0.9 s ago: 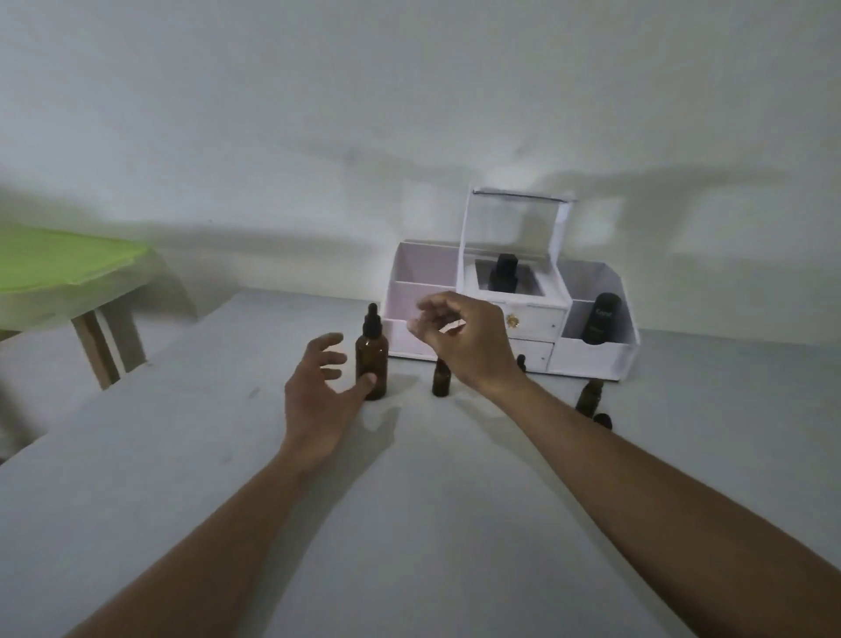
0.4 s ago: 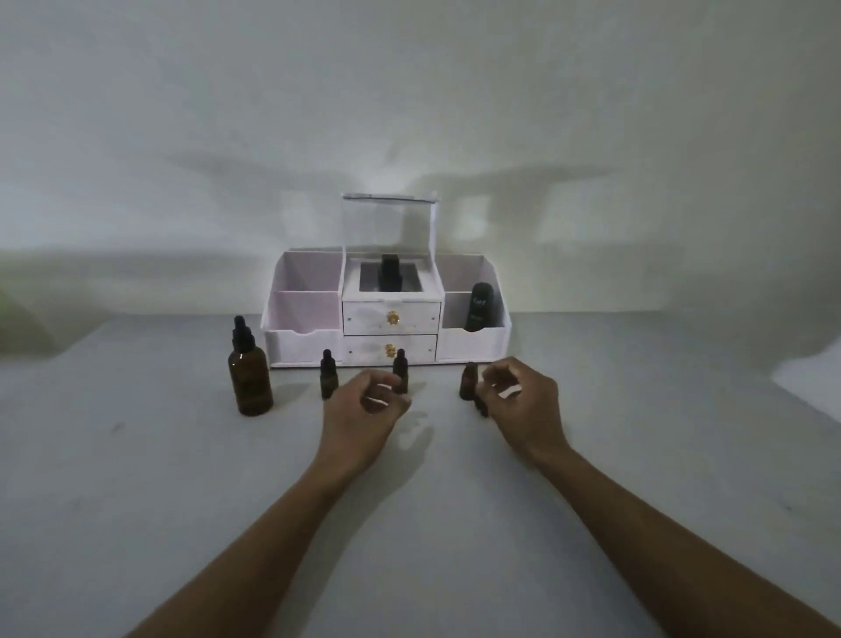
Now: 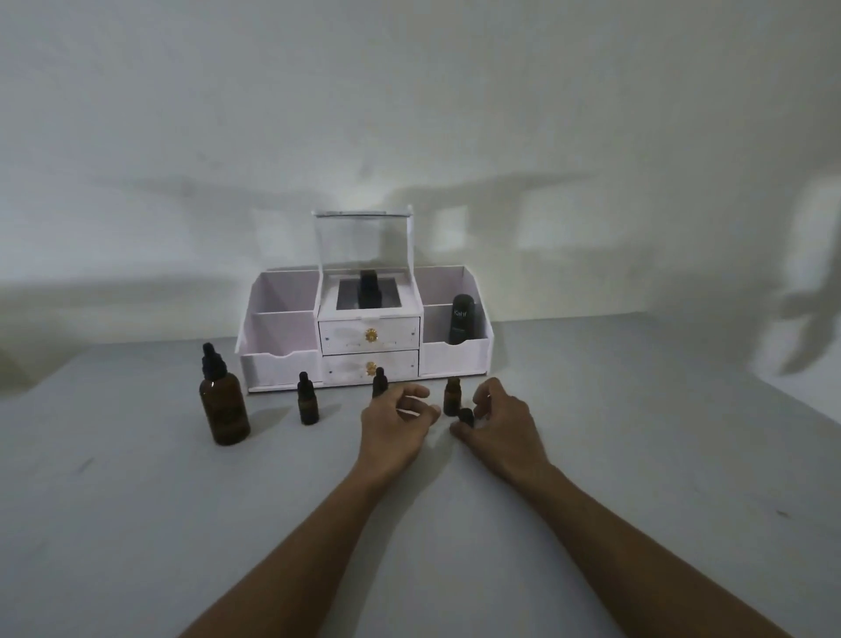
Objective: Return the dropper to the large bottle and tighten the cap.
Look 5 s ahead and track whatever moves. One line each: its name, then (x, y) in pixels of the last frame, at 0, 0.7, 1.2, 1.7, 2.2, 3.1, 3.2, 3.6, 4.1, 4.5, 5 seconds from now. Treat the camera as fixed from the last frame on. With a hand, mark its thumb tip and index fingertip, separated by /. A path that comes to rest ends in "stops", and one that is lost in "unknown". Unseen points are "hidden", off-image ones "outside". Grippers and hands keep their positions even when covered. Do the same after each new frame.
small black dropper cap: (467, 417) (488, 355) (469, 356) (454, 374) stops
left hand: (437, 405)/(428, 392) (466, 401)/(442, 372) (457, 397)/(453, 377) (456, 398)/(460, 382) (456, 396)/(460, 379) (457, 398)/(462, 380) (457, 397)/(460, 381) (457, 398)/(462, 383) (457, 395)/(460, 379) (436, 410)/(418, 388) (208, 421)/(177, 396)
right hand: (454, 424)/(475, 406) (481, 363)/(487, 345) (466, 365)/(468, 348) (449, 378)/(456, 357) (451, 384)/(453, 355) (455, 380)/(454, 355) (452, 381)/(454, 363) (450, 381)/(455, 365) (453, 380)/(455, 364) (458, 368)/(469, 343) (257, 370)/(254, 346)

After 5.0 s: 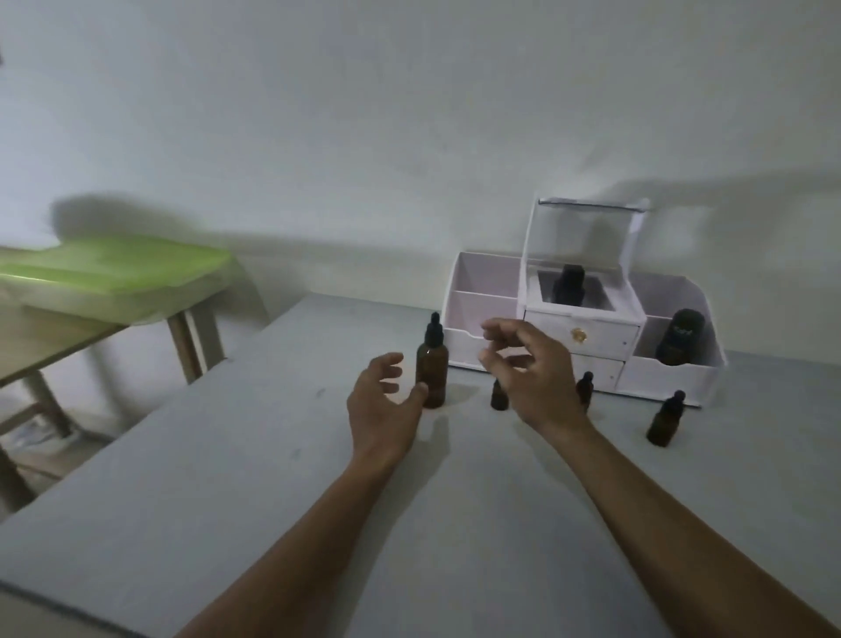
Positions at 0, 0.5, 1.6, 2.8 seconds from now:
left hand: (425, 383)/(403, 355) (445, 376)/(434, 348) stops
right hand: (482, 348)/(483, 325) (424, 338)/(434, 321) (438, 334)/(435, 312) (439, 340)/(428, 322)

